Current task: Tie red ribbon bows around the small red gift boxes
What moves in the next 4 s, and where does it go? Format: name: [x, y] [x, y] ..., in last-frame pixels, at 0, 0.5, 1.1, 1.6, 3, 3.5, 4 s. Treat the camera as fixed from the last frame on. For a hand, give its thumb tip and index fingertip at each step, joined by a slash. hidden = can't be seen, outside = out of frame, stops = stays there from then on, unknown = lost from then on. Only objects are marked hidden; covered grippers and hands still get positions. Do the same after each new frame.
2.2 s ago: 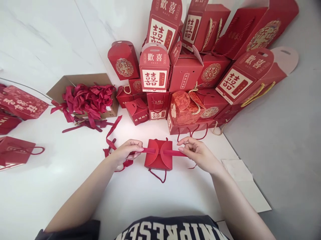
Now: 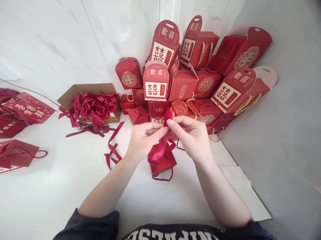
red satin ribbon: [164, 137] [170, 128] [168, 126] [170, 128] [164, 146] [169, 147] [186, 149]
left hand: [169, 130]/[169, 127] [165, 159]/[174, 133] [162, 162]/[168, 150] [163, 163]/[167, 160] [167, 159]/[169, 159] stops
right hand: [168, 122]/[165, 125] [174, 112]/[174, 116] [172, 108]/[175, 113] [172, 113]/[175, 119] [175, 156]/[169, 152] [170, 146]/[168, 148] [201, 143]/[203, 148]

